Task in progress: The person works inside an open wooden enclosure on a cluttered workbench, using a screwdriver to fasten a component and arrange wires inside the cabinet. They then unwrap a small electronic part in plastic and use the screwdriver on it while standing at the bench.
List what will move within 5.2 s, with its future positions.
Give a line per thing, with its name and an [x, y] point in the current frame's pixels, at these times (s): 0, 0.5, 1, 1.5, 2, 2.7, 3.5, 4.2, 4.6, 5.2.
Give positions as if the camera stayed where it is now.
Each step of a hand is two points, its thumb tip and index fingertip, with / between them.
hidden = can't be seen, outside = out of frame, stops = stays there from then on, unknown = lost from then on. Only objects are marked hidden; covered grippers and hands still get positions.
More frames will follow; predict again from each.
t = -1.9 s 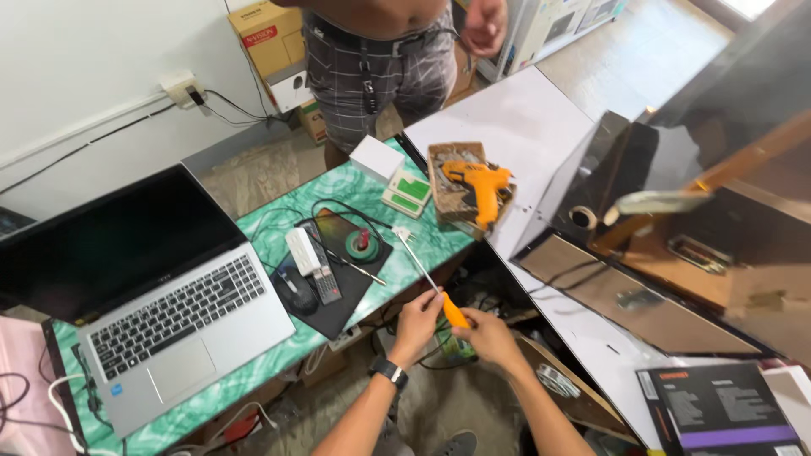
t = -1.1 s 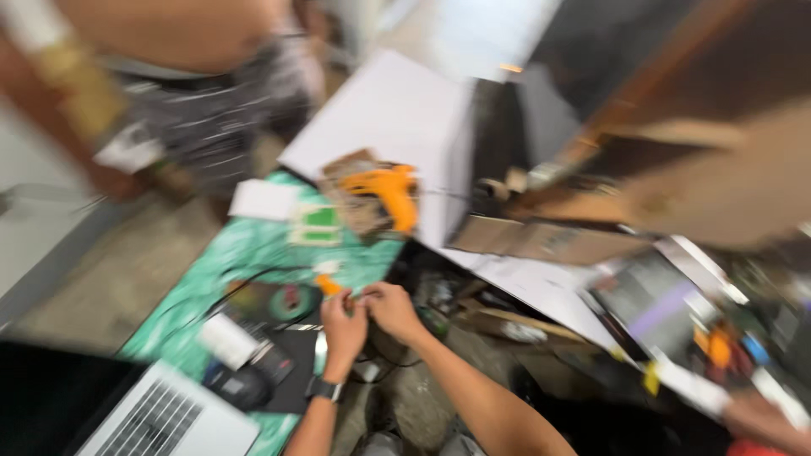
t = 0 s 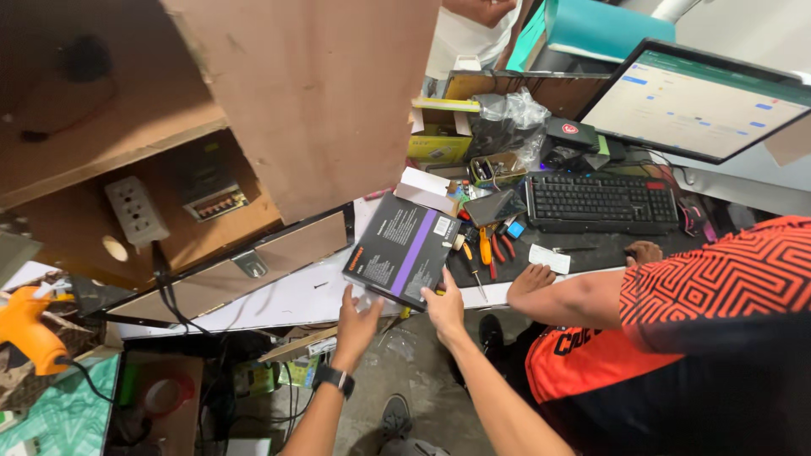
black box with purple stripe: [404, 251] [394, 245] [368, 243] [349, 239] hidden hidden hidden hidden hidden [369, 239]
left hand: [381, 299]/[349, 284] [358, 288]/[361, 288] [334, 282]/[358, 289] [347, 265]/[374, 274] [305, 363]/[307, 356] outside outside outside outside outside/[60, 445]
right hand: [421, 288]/[442, 263] [402, 302]/[406, 278] [394, 311]/[392, 303] [373, 280]/[381, 246] [322, 343]/[316, 339] outside outside outside outside outside

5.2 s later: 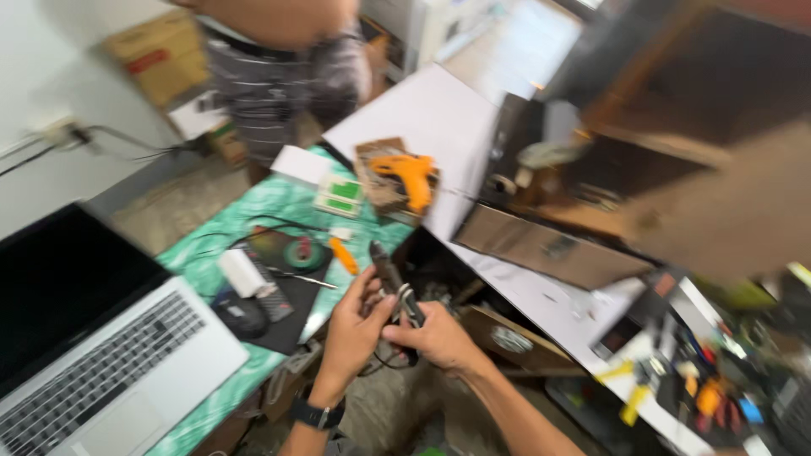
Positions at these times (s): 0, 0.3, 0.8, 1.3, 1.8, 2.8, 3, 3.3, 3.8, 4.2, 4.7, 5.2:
black and grey pliers: [398, 289] [504, 291] [538, 280] [536, 249] [566, 265] [553, 276] [547, 281] [551, 275] [557, 270] [575, 266] [569, 259] [563, 269]
black power cable: [472, 225] [472, 225] [473, 227] [489, 222] [504, 228] [535, 241] [534, 244] [535, 241] [538, 238] [539, 224] [542, 229] [544, 238]
left hand: [391, 296]/[382, 267] [485, 296]/[485, 263] [484, 245]/[488, 229] [505, 250]/[521, 236] [521, 239]/[523, 231] [539, 239]/[538, 236] [536, 244]/[537, 240] [515, 239]/[540, 227] [544, 237]/[541, 234] [552, 223]/[548, 220] [552, 229]/[549, 221] [551, 237]/[551, 231]
right hand: [386, 331]/[407, 334] [475, 324]/[468, 322] [510, 308]/[512, 303] [504, 275]/[507, 272] [544, 271]/[534, 269] [533, 311]/[532, 288] [528, 315]/[526, 292] [531, 314]/[529, 288] [535, 307]/[533, 283] [552, 299]/[549, 280] [552, 300]/[547, 289] [535, 293]/[544, 313]

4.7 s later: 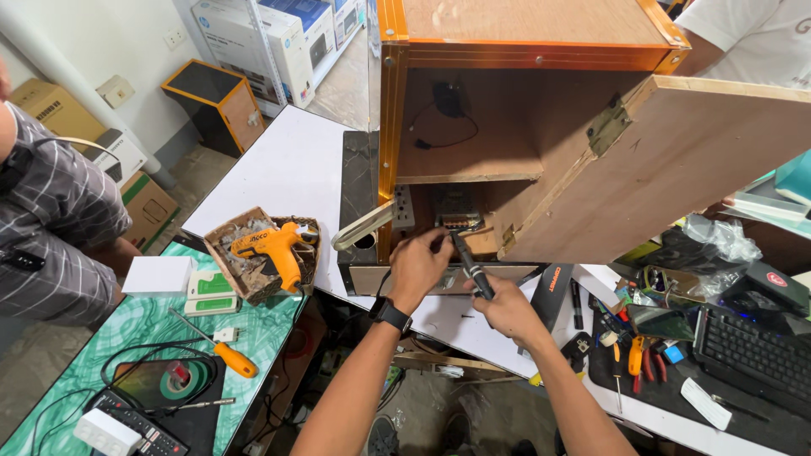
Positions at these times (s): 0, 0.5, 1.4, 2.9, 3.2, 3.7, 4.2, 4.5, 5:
black and grey pliers: [471, 265] [470, 275] [473, 274] [477, 293] [478, 293] [467, 279] [467, 298] [475, 300] [478, 288]
black power cable: [449, 233] [453, 241] [442, 237] [444, 249] [443, 249] [442, 234] [441, 240] [441, 243] [440, 249]
left hand: [448, 239]/[445, 231] [449, 248]/[449, 240] [444, 245]/[447, 237] [448, 252]/[444, 246] [441, 251]/[442, 246] [443, 236]/[441, 235] [419, 229]/[419, 218] [433, 238]/[427, 225] [441, 253]/[442, 244]
right hand: [474, 303]/[468, 292] [458, 301]/[474, 316] [470, 300]/[473, 290] [486, 329]/[473, 320] [487, 327]/[473, 323] [470, 324]/[461, 313] [473, 332]/[464, 325] [477, 336]/[469, 329] [482, 327]/[466, 304]

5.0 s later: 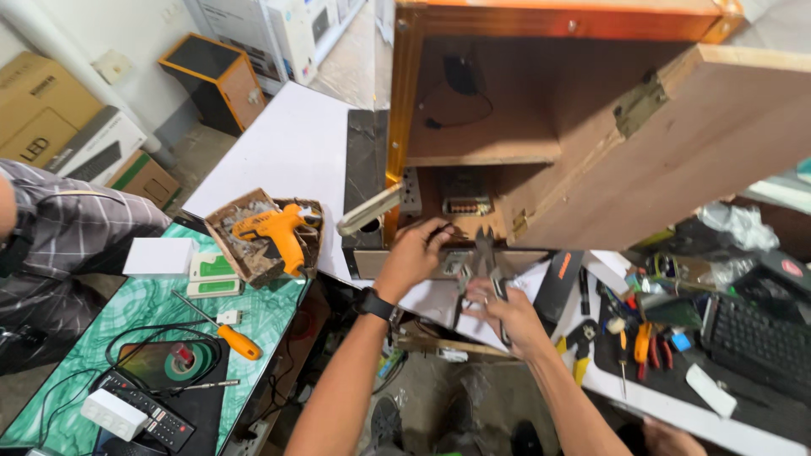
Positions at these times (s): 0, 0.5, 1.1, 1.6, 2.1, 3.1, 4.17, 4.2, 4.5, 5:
black and grey pliers: [484, 271] [473, 254] [475, 252] [473, 249] [471, 245] [481, 252] [464, 252] stops
left hand: [447, 236]/[448, 226] [454, 241]/[456, 229] [458, 242]/[459, 229] [459, 239]/[457, 228] [457, 248]/[453, 235] [444, 251]/[447, 238] [454, 242]/[452, 233] [454, 242]/[452, 233] [454, 241]/[451, 233] [450, 251]/[449, 235]
right hand: [488, 310]/[472, 287] [475, 286]/[461, 262] [475, 283]/[463, 261] [471, 277]/[465, 273] [472, 285]/[463, 271] [482, 288]/[466, 257] [466, 285]/[473, 232] [465, 285]/[472, 232] [458, 282]/[459, 236] [457, 286]/[448, 252]

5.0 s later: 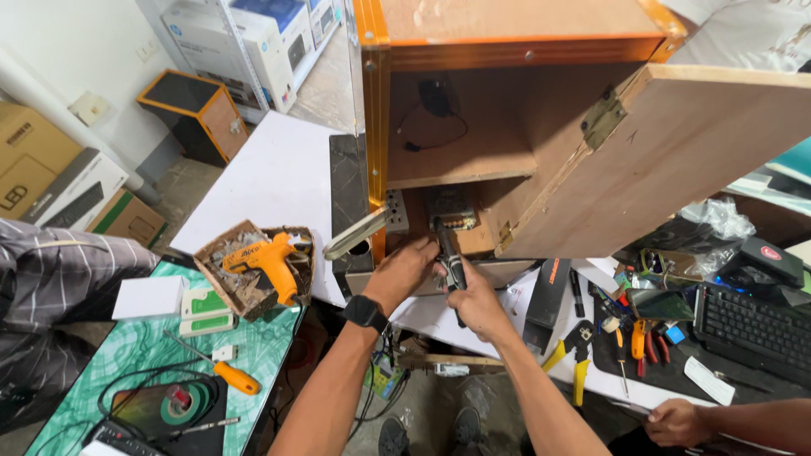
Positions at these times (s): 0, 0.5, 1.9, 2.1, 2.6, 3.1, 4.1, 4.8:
black and grey pliers: [452, 263] [487, 295] [487, 327] stops
black power cable: [441, 261] [443, 264] [429, 264] [422, 264] stops
left hand: [439, 266]/[437, 250] [451, 271]/[433, 245] [422, 260]/[430, 262] [422, 259]/[428, 260] [423, 260]/[426, 264] [420, 267]/[426, 268] [431, 270]/[430, 277] [428, 272]/[430, 274]
right hand: [450, 300]/[438, 267] [477, 327]/[475, 296] [472, 272]/[471, 269] [452, 271]/[451, 255] [439, 271]/[439, 268] [433, 282]/[435, 277] [435, 292]/[437, 280] [438, 289]/[442, 286]

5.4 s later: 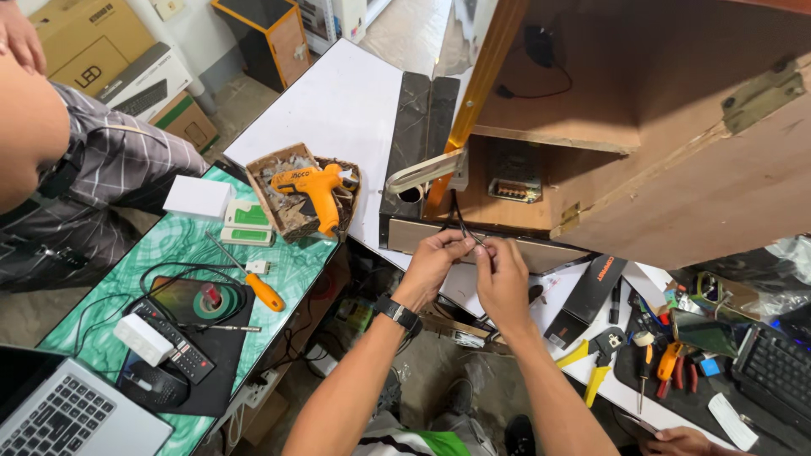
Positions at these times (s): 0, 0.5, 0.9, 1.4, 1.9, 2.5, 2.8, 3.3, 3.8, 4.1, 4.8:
orange-handled screwdriver: [248, 276] [248, 276] [250, 284] [258, 287] [419, 259] [585, 219] [589, 195] [576, 180] [561, 171] [565, 164] [564, 158]
black power cable: [464, 233] [447, 233] [444, 240] [444, 240] [444, 240] [454, 200] [452, 198] [485, 201] stops
left hand: [469, 242]/[473, 241] [455, 254]/[459, 254] [310, 299]/[296, 283] [296, 293]/[282, 290] [408, 264]/[410, 249] [460, 233]/[473, 225] [466, 239]/[472, 231] [489, 208]/[481, 208] stops
right hand: [480, 252]/[484, 247] [450, 282]/[447, 292] [363, 314]/[362, 316] [340, 318]/[331, 288] [411, 279]/[409, 262] [573, 229]/[597, 211] [576, 208]/[599, 189] [568, 188]/[588, 168] [549, 178]/[574, 150] [550, 166]/[575, 141] [534, 163]/[614, 110]

